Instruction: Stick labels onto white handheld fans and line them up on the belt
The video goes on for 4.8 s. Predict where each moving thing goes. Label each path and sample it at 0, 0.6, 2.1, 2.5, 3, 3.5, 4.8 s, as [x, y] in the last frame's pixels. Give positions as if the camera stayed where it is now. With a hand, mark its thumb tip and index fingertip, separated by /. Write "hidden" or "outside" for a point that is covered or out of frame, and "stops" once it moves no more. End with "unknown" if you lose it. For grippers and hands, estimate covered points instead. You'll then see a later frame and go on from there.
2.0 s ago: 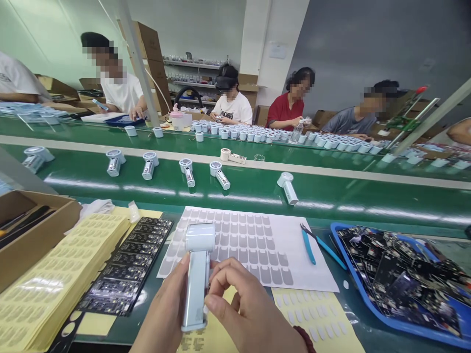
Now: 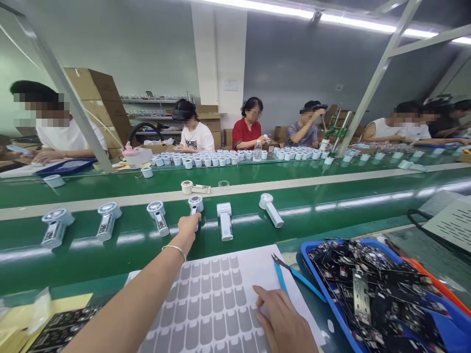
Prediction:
white handheld fan: [195, 209] outside outside outside outside outside [178, 230]
left hand: [202, 208]/[198, 210] [159, 346]/[167, 329] outside outside outside [144, 350]/[157, 333] [203, 212]/[195, 208]
right hand: [264, 308]/[252, 293] [253, 336]/[251, 297] outside/[157, 339] outside outside outside unknown

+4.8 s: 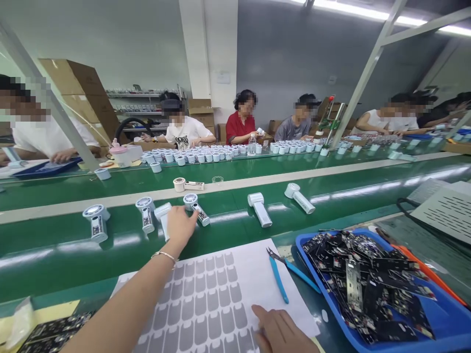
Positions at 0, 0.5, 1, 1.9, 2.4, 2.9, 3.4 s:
white handheld fan: [196, 209] [202, 218] [151, 349] outside outside outside outside
left hand: [197, 210]/[188, 206] [204, 224]/[204, 228] outside/[153, 337] outside outside outside outside

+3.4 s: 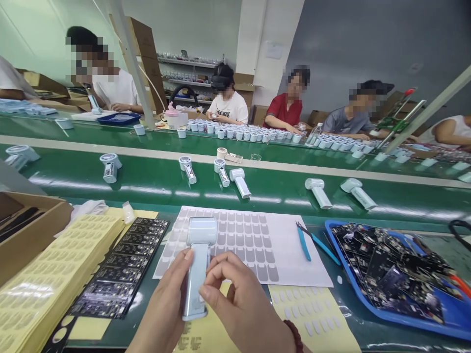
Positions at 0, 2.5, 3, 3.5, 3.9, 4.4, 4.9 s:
white handheld fan: [198, 267] hidden hidden [196, 183] stops
white handheld fan: [222, 173] hidden hidden hidden [182, 277] [174, 278] [174, 279]

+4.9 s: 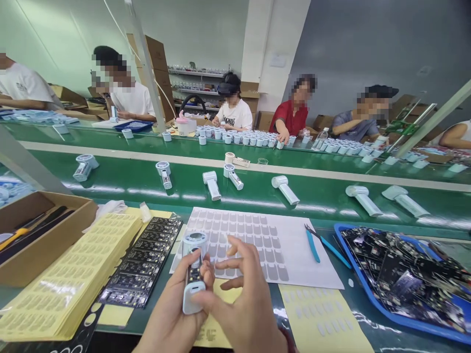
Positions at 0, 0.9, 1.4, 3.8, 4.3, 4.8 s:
white handheld fan: [194, 270] [189, 284] [207, 260] [234, 183] stops
white handheld fan: [164, 174] [164, 174] [164, 174] hidden hidden [212, 256]
left hand: [201, 257]/[201, 254] [211, 281]/[207, 276] [204, 247]/[207, 242] unknown
right hand: [202, 292]/[221, 246] [215, 323]/[218, 328] [210, 290]/[211, 293] [271, 232]/[270, 215] [269, 223]/[272, 211] [250, 259]/[256, 227]

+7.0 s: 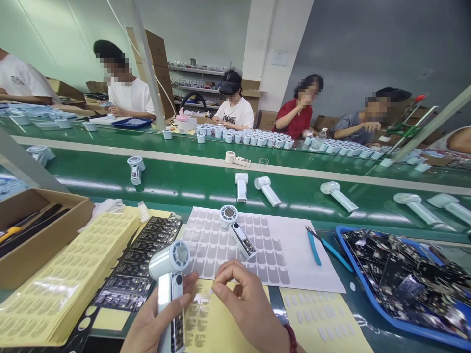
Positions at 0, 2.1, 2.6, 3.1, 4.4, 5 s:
white handheld fan: [171, 289] [217, 178] stops
white handheld fan: [135, 170] hidden hidden [203, 251] [199, 274] [176, 296]
right hand: [213, 287]/[216, 294] [280, 241]/[273, 231] [270, 239]/[273, 220] [248, 277]/[250, 245] [195, 304]/[218, 253] [214, 293]/[208, 302]

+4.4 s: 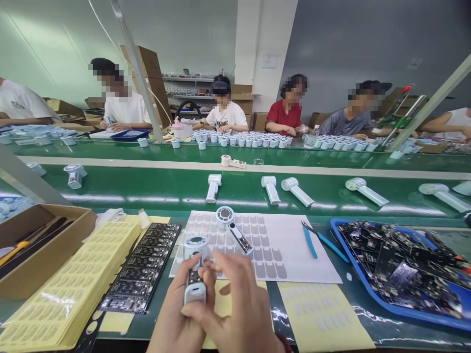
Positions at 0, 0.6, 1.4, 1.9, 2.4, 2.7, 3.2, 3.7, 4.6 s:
white handheld fan: [233, 228] [233, 228] [233, 228] [233, 228] [233, 228] [233, 228] [233, 228] [233, 228] [197, 231]
white handheld fan: [195, 272] [176, 295] [178, 288] [178, 288] [195, 272] [197, 270] [198, 244] [198, 185] [209, 181]
left hand: [198, 263]/[199, 260] [195, 292]/[193, 280] [197, 282]/[194, 271] [197, 281]/[195, 269] [191, 254]/[199, 249] [191, 253]/[198, 246] [205, 243]/[208, 233] [200, 182]/[199, 181] [194, 215]/[195, 206]
right hand: [193, 300]/[212, 251] [215, 292]/[209, 301] [210, 295]/[208, 303] [209, 296]/[208, 303] [200, 301]/[200, 306] [202, 296]/[202, 298] [247, 240]/[241, 242] [282, 253]/[274, 235] [284, 248]/[277, 239]

